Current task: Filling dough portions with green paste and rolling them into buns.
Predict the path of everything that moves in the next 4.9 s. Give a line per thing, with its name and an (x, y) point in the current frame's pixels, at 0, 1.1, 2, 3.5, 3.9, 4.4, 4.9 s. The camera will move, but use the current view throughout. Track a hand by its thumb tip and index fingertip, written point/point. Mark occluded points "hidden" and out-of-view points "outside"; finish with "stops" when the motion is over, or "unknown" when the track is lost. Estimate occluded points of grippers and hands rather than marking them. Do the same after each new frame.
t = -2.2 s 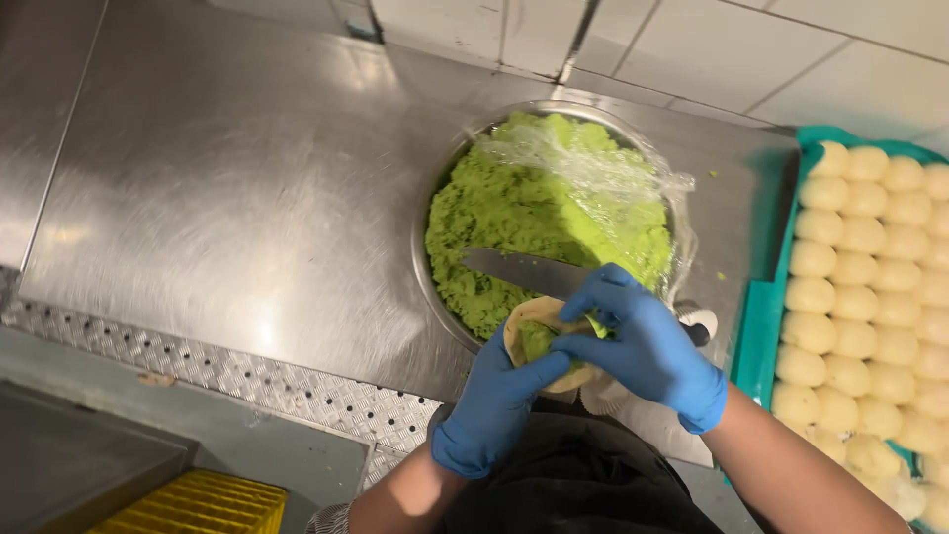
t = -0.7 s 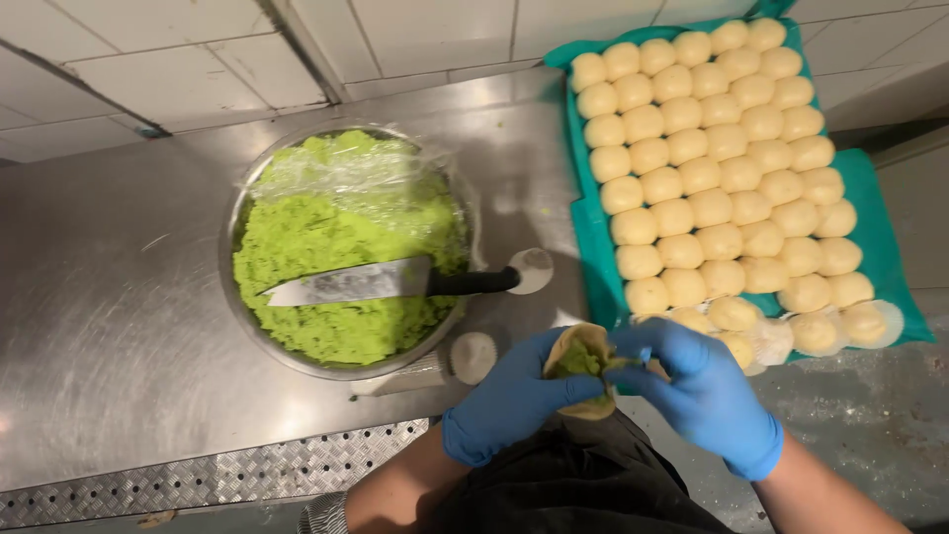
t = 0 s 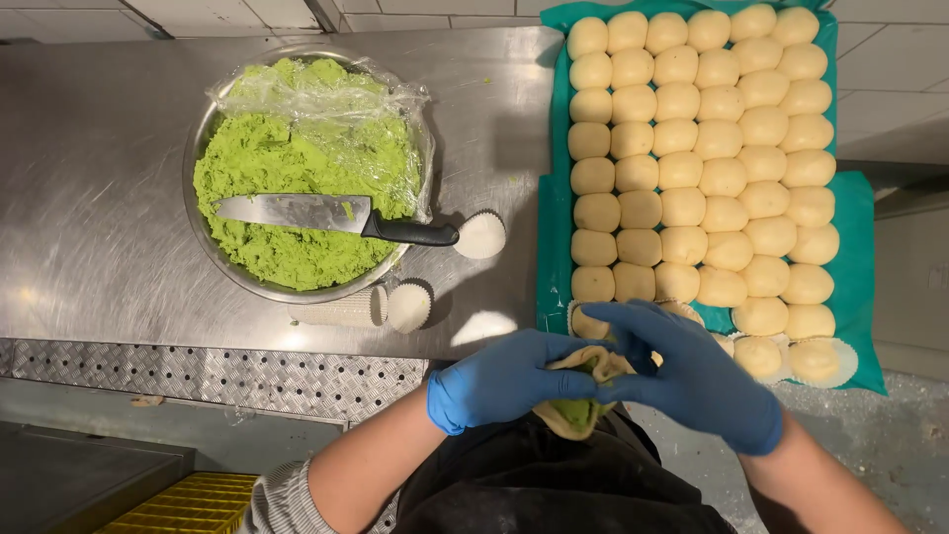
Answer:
dough bun with green filling: (581, 392) (635, 343) (646, 374) (635, 382) (658, 372) (650, 388) (593, 339)
left hand: (593, 390)/(603, 372) (639, 350)/(652, 303) (657, 372)/(673, 356) (585, 287)/(660, 255) (601, 285)/(671, 250) (717, 414)/(696, 285) (606, 319)/(615, 316)
right hand: (601, 382)/(597, 337) (662, 346)/(665, 338) (649, 412)/(658, 384) (637, 396)/(664, 376) (687, 345)/(689, 348) (634, 359)/(653, 352) (889, 304)/(821, 286)

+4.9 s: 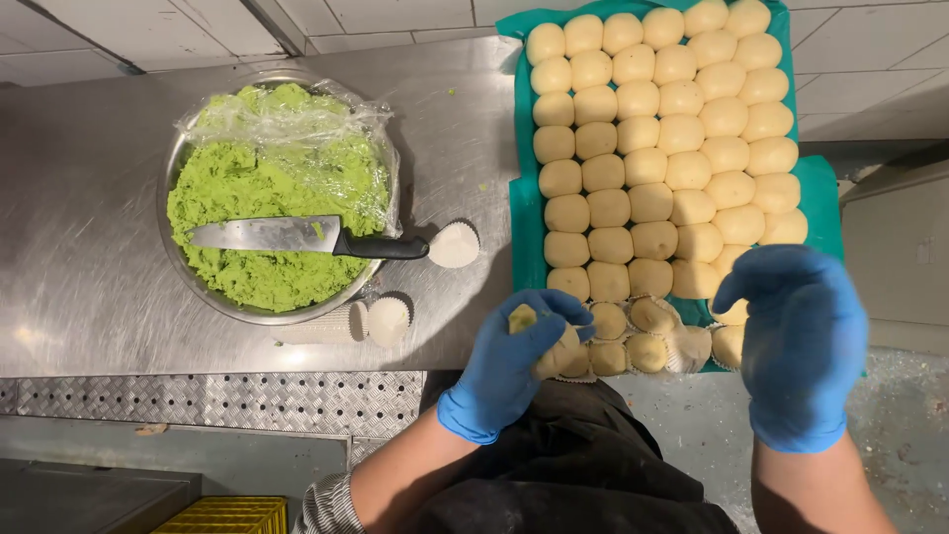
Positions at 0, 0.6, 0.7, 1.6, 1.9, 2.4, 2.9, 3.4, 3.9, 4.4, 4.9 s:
dough bun with green filling: (546, 341) (551, 358) (572, 371) (577, 388) (557, 389) (565, 363) (513, 360) (512, 361) hidden hidden hidden
small stack of white paper liners: (454, 245) (454, 245) (454, 245) (454, 245) (454, 245) (454, 245) (454, 245) (454, 245) (454, 245) (474, 311) (502, 319)
left hand: (556, 321)/(566, 317) (507, 303)/(561, 269) (515, 342)/(587, 283) (486, 329)/(614, 270) (491, 318)/(628, 271) (433, 304)/(569, 249) (416, 270)/(571, 237) (420, 277)/(544, 234) (423, 295)/(453, 282) (461, 324)/(434, 282) (476, 304)/(502, 272)
right hand: (810, 289)/(754, 275) (620, 383)/(632, 325) (579, 418)/(604, 339) (523, 423)/(544, 365) (523, 400)/(524, 365) (528, 396)/(535, 332) (492, 422)/(469, 336) (516, 411)/(510, 365) (493, 245)/(498, 236) (484, 299)/(501, 290) (541, 317)/(518, 282)

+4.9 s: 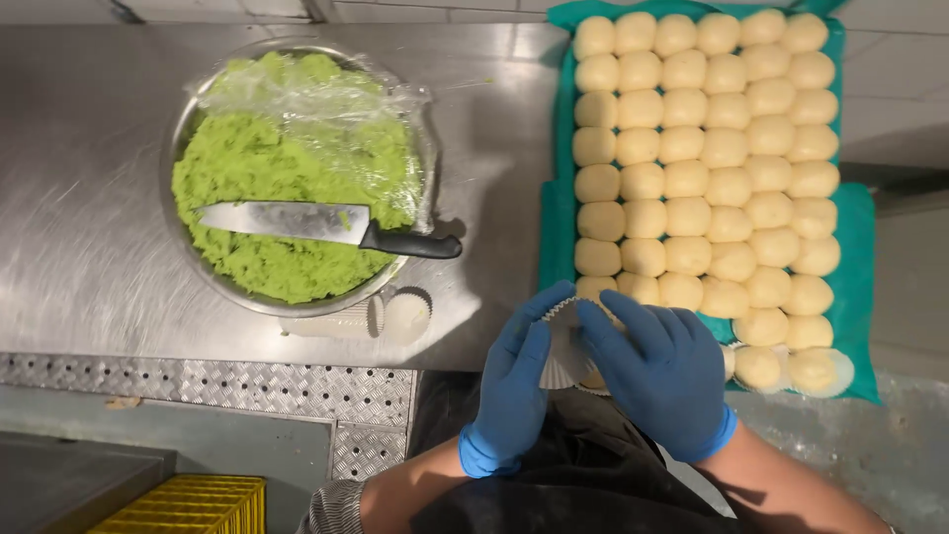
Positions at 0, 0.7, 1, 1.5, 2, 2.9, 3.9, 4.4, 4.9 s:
dough bun with green filling: hidden hidden hidden hidden hidden hidden (659, 328) (678, 328) (743, 337)
small stack of white paper liners: (564, 341) (584, 343) (583, 346) (594, 345) (600, 345) (489, 277) stops
single white paper liner: hidden hidden hidden hidden hidden (562, 321) (636, 363) (677, 337) (733, 337)
left hand: (537, 324)/(563, 289) (561, 341)/(578, 294) (558, 337)/(583, 295) (572, 344)/(592, 299) (600, 361)/(606, 306) (504, 278)/(479, 253) (615, 316)/(640, 310) (676, 325)/(676, 310) (693, 382)/(708, 344)
right hand: (602, 341)/(585, 304) (608, 339)/(612, 304) (621, 341)/(603, 311) (625, 342)/(617, 311) (618, 345)/(626, 317) (588, 310)/(595, 310) (668, 340)/(665, 300) (696, 354)/(722, 300) (751, 340)/(765, 333)

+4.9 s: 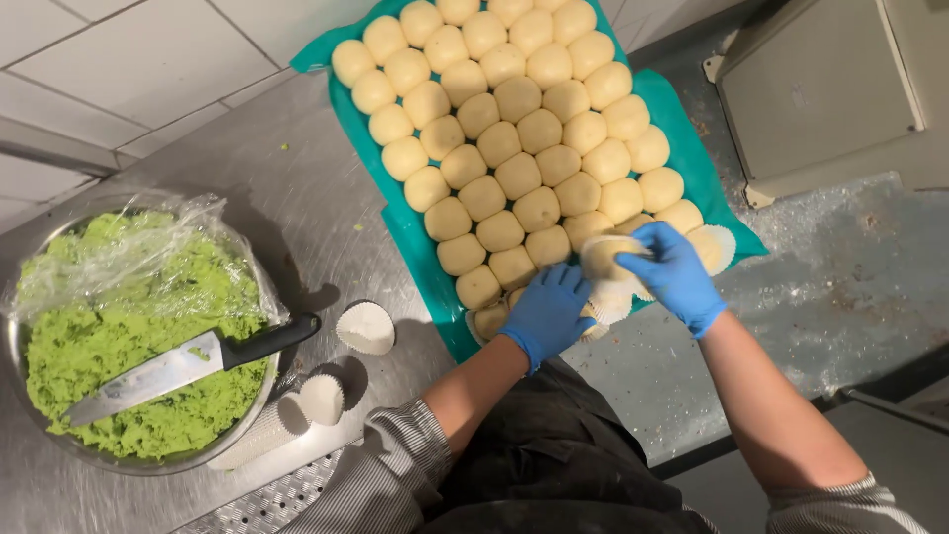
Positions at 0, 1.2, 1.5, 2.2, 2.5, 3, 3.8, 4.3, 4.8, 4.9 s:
dough bun with green filling: (614, 258) (595, 259) stops
pale dough portion: (638, 228) (629, 228) (627, 238) (534, 311) (549, 338) (543, 358) (534, 364) (534, 366) (524, 370) (527, 372)
left hand: (592, 322)/(590, 280) (565, 311)/(559, 268) (507, 342)/(499, 305) (525, 318)/(531, 273) (520, 345)/(528, 300) (511, 366)/(516, 330) (496, 383)/(508, 349) (508, 396)/(502, 358) (506, 396)/(489, 377) (507, 387)/(491, 378)
right hand: (620, 258)/(632, 243) (612, 236)/(634, 221) (621, 253)/(627, 217) (564, 356)/(572, 311) (581, 340)/(572, 305) (559, 356)/(544, 318) (536, 379)/(530, 329) (543, 369)/(537, 348) (536, 378)/(526, 348) (518, 400)/(507, 350)

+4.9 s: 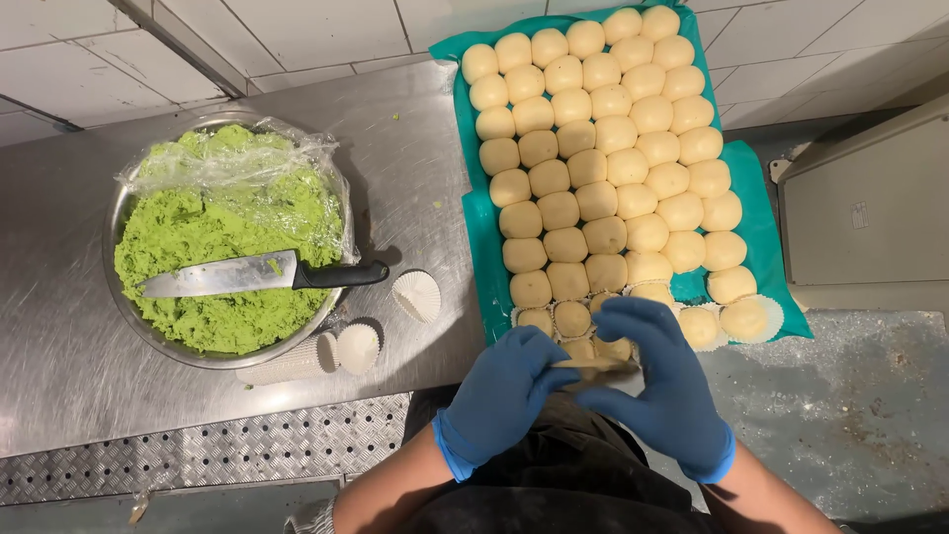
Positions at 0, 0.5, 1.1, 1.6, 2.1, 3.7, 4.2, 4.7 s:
pale dough portion: (590, 365) (578, 362) (572, 369) (576, 356) (583, 340) (185, 398) (206, 391) (192, 389)
black-handled chef's knife: (267, 271) (267, 271) (267, 271) (267, 271) (267, 271) hidden (316, 267) (257, 243)
left hand: (569, 372)/(556, 360) (564, 361)/(560, 338) (562, 356)/(549, 358) (553, 354)/(554, 344) (538, 380)/(528, 373) (129, 406)/(186, 374) (161, 396)/(207, 369) (146, 394)/(192, 367)
right hand: (579, 385)/(583, 336) (589, 376)/(585, 357) (592, 375)/(590, 362) (613, 364)/(601, 352) (647, 324)/(634, 315) unknown

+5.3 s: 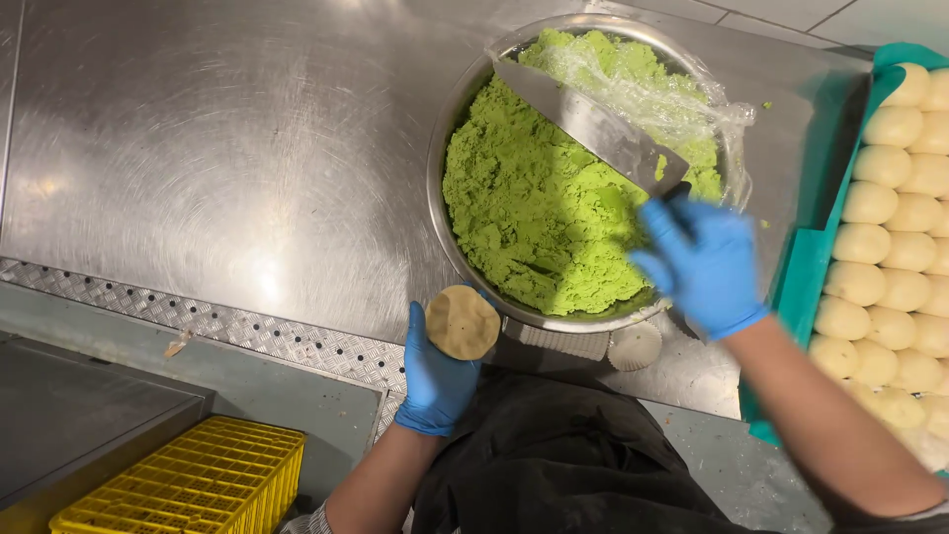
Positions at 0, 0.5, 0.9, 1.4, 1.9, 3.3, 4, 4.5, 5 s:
pale dough portion: (461, 322) (465, 314) (469, 315) (477, 318) (561, 299) (579, 311) (476, 305) (527, 306) (504, 288)
lump of green paste: hidden hidden hidden (593, 274) (605, 285) (580, 301) (477, 303) (531, 302) (508, 287)
left hand: (413, 306)/(457, 291) (418, 301)/(465, 288) (422, 298)/(467, 284) (431, 299)/(475, 285) (522, 269)/(567, 257) (541, 274)/(591, 272) (432, 284)/(475, 269) (491, 276)/(534, 264) (483, 273)/(513, 250)
right hand: (628, 255)/(635, 208) (535, 295)/(533, 272) (602, 258)/(599, 228) (597, 284)/(588, 254) (614, 307)/(607, 257) (598, 340)/(588, 296) (594, 261)/(581, 238) (564, 318)/(565, 293) (616, 279)/(614, 253)

